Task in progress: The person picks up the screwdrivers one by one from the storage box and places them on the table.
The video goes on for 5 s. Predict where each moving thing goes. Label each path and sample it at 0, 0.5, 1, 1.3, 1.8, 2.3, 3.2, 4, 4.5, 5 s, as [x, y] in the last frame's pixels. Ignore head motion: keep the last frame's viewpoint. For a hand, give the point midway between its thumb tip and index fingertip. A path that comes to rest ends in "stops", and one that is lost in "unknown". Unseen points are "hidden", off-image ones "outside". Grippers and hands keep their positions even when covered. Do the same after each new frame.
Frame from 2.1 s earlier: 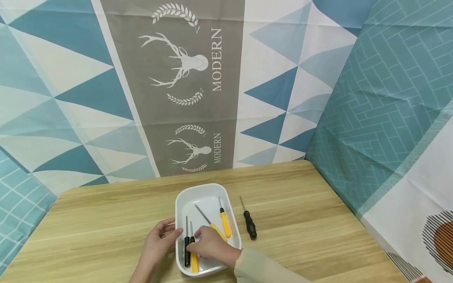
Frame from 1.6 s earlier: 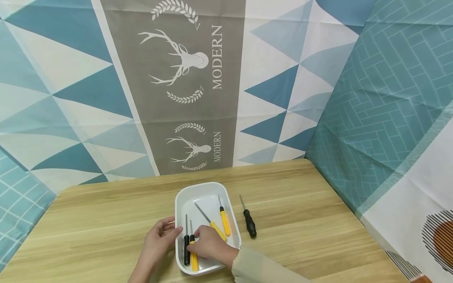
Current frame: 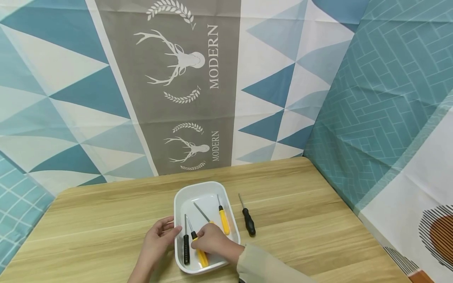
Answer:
yellow screwdriver with black collar: [197, 241] [196, 241] [197, 239] [197, 238] [198, 232] [198, 228] [200, 225] [203, 221] [208, 218] [211, 216]
right hand: [190, 247] [190, 246] [189, 243] [190, 241] [190, 235] [191, 231] [193, 228] [197, 224] [200, 221] [204, 218]

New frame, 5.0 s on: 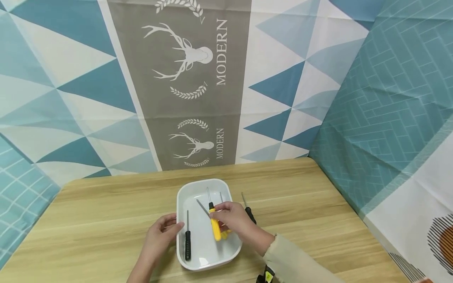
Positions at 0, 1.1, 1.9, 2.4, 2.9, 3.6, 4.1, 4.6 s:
yellow screwdriver with black collar: [213, 213] [221, 210] [233, 206] [239, 207] [243, 208] [250, 208] [254, 207] [256, 207]
right hand: [206, 215] [215, 211] [227, 207] [233, 207] [237, 208] [245, 209] [249, 208] [251, 209]

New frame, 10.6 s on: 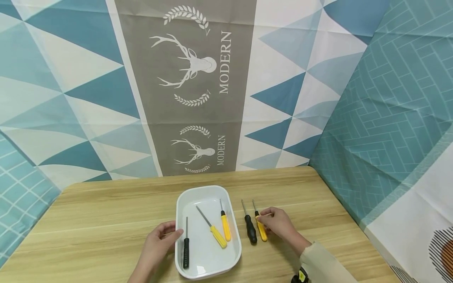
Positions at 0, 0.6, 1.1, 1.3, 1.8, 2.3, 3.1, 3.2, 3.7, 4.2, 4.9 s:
right hand: [255, 219] [247, 218] [241, 218] [240, 218] [236, 218] [234, 219] [226, 222] [225, 223] [222, 222] [217, 225] [209, 230]

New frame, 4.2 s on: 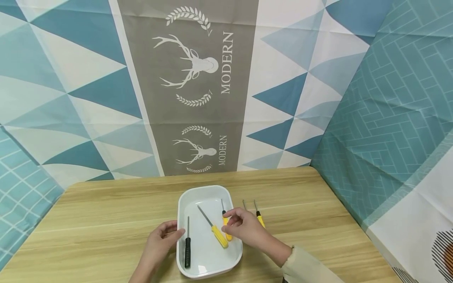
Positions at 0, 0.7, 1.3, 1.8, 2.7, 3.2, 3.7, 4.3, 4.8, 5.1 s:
right hand: [218, 225] [210, 229] [206, 234] [200, 240] [191, 245] [187, 244] [185, 242] stops

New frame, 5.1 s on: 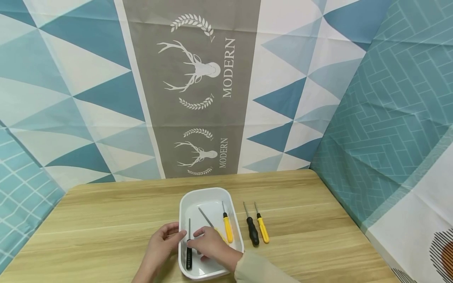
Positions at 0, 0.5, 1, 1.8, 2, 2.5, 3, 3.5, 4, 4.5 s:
slim black screwdriver: [189, 244] [189, 244] [189, 244] [189, 244] [188, 245] [190, 243] [192, 241] [195, 238] [201, 233] [207, 230]
right hand: [185, 244] [183, 247] [182, 249] [183, 250] [183, 250] [185, 250] [188, 247] [190, 243] [196, 239] [202, 234]

